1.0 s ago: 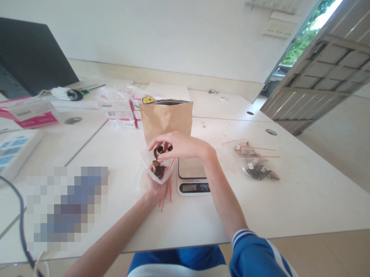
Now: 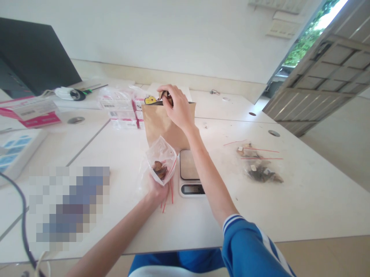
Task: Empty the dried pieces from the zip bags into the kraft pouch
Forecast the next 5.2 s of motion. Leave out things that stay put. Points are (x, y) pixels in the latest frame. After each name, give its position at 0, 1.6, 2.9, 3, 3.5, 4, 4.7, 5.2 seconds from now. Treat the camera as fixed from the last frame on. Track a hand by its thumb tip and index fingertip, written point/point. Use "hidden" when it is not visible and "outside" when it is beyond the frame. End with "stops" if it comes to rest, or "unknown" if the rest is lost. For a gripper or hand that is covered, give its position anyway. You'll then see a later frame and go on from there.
clear zip bag with red seal: (161, 162) (166, 164) (163, 163) (163, 162) (168, 159) (169, 160) (183, 169) (192, 166)
handful of brown dried pieces: (160, 170) (161, 168) (163, 160) (167, 152) (184, 101) (177, 102) hidden hidden
left hand: (159, 162)/(161, 163) (162, 162)/(161, 165) (166, 160)/(163, 164) unknown
right hand: (165, 97)/(156, 92) (164, 180)/(160, 169) (167, 162)/(163, 165) (169, 155)/(163, 158) (182, 100)/(180, 96) (179, 103)/(173, 97) (180, 147)/(182, 144) (207, 142)/(202, 146)

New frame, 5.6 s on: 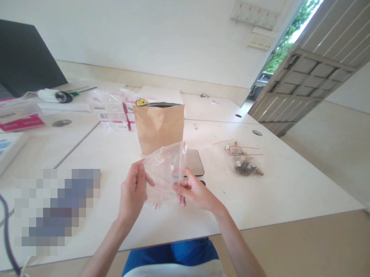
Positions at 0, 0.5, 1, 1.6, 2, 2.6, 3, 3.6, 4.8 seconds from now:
clear zip bag with red seal: (165, 171) (155, 178) (156, 184) (153, 176) (153, 176) (153, 176) (153, 176) (153, 176) hidden
clear zip bag with red seal: (247, 167) (247, 167) (244, 171) (201, 205) (192, 190) (175, 186) (176, 188) (187, 169) (162, 155)
handful of dark brown dried pieces: hidden hidden hidden hidden hidden hidden hidden (188, 166) (156, 160)
left hand: (142, 166)/(147, 161) (135, 165)/(133, 150) (161, 177)/(163, 168) (179, 183)/(176, 194) (181, 192)/(171, 203) (177, 171)/(173, 190) (179, 173)/(176, 190) (149, 162)/(158, 178) (153, 156)/(157, 154)
right hand: (173, 186)/(173, 175) (230, 169)/(235, 161) (239, 172)/(236, 171) (212, 179)/(206, 190) (196, 165)/(193, 174) (176, 178)/(182, 190) (177, 181)/(183, 193) (210, 159)/(208, 174) (157, 161)/(155, 151)

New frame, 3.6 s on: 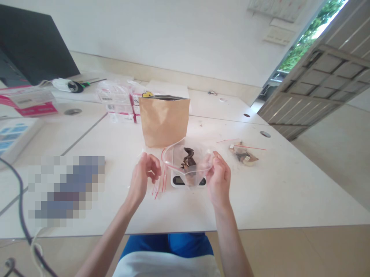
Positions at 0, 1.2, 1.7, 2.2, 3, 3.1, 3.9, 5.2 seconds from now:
clear zip bag with red seal: (187, 163) (163, 146) (161, 149) (159, 149) (164, 149) (165, 149) (164, 150) (165, 155)
handful of dark brown dried pieces: (188, 160) (159, 153) (159, 157) (160, 150) (185, 94) (183, 89) (167, 98) hidden
left hand: (151, 154)/(159, 170) (155, 149)/(160, 147) (157, 151)/(160, 148) (158, 147)/(160, 150) (160, 148)/(167, 148) stops
right hand: (211, 156)/(208, 170) (158, 154)/(158, 144) (163, 156)/(156, 142) (161, 156)/(152, 153) (174, 99)/(173, 82) (176, 93)/(175, 76) (165, 101)/(161, 103) unknown

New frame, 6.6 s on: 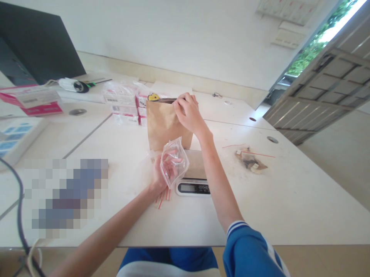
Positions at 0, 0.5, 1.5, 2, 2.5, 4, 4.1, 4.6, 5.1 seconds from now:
clear zip bag with red seal: (174, 162) (175, 163) (174, 162) (174, 162) (179, 155) (165, 181) (165, 180) (166, 184) (166, 184)
clear zip bag with red seal: (253, 162) (253, 162) (253, 162) (253, 162) (253, 162) (253, 165) (253, 164) (239, 148) (166, 153)
right hand: (176, 102)/(172, 106) (184, 102)/(174, 94) (178, 114)/(171, 118) (178, 144)/(183, 149) (187, 139)/(191, 142) (240, 157)/(246, 149) (244, 160)/(252, 148) (228, 145)/(219, 123) (162, 153)/(136, 141)

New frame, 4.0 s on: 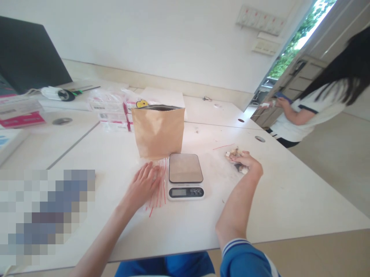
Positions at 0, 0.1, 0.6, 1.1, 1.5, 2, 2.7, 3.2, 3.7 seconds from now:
clear zip bag with red seal: (242, 165) (242, 164) (222, 149) (147, 159) (150, 166) (152, 167) (157, 165) (161, 151) (150, 153)
handful of cream and dark dried pieces: hidden hidden hidden hidden hidden hidden hidden (159, 147) (144, 153)
left hand: (158, 178)/(159, 170) (157, 178)/(160, 173) (167, 163)/(171, 163) (144, 155)/(153, 158) (146, 155)/(153, 160) (149, 157)/(148, 173) (153, 161)/(149, 176) (132, 165)/(143, 183) (140, 158)/(150, 153)
right hand: (230, 157)/(235, 149) (233, 160)/(241, 148) (215, 147)/(205, 127) (147, 159)/(119, 149) (145, 159)/(134, 152) (148, 165)/(158, 169) (161, 163)/(171, 161) (174, 134)/(184, 141) (161, 138)/(168, 143)

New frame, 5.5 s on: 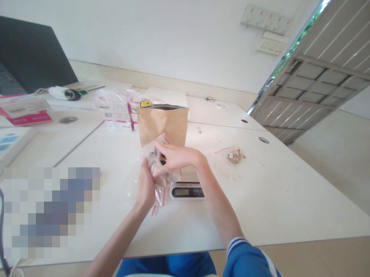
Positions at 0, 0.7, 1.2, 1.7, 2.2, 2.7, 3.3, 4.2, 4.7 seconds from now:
handful of cream and dark dried pieces: (162, 159) (163, 160) (164, 140) (172, 107) (166, 109) (163, 111) (164, 105) (161, 105) (154, 115)
left hand: (145, 157)/(158, 154) (152, 165)/(160, 159) (151, 168)/(157, 165) (154, 169)/(158, 166) (154, 167)/(158, 167) unknown
right hand: (158, 174)/(158, 158) (160, 167)/(157, 164) (166, 140)/(165, 136) (169, 106)/(168, 103) (164, 113)/(161, 108) (161, 114)/(158, 108) (155, 102)/(160, 106) (153, 97)/(164, 109) (149, 112)/(157, 114)

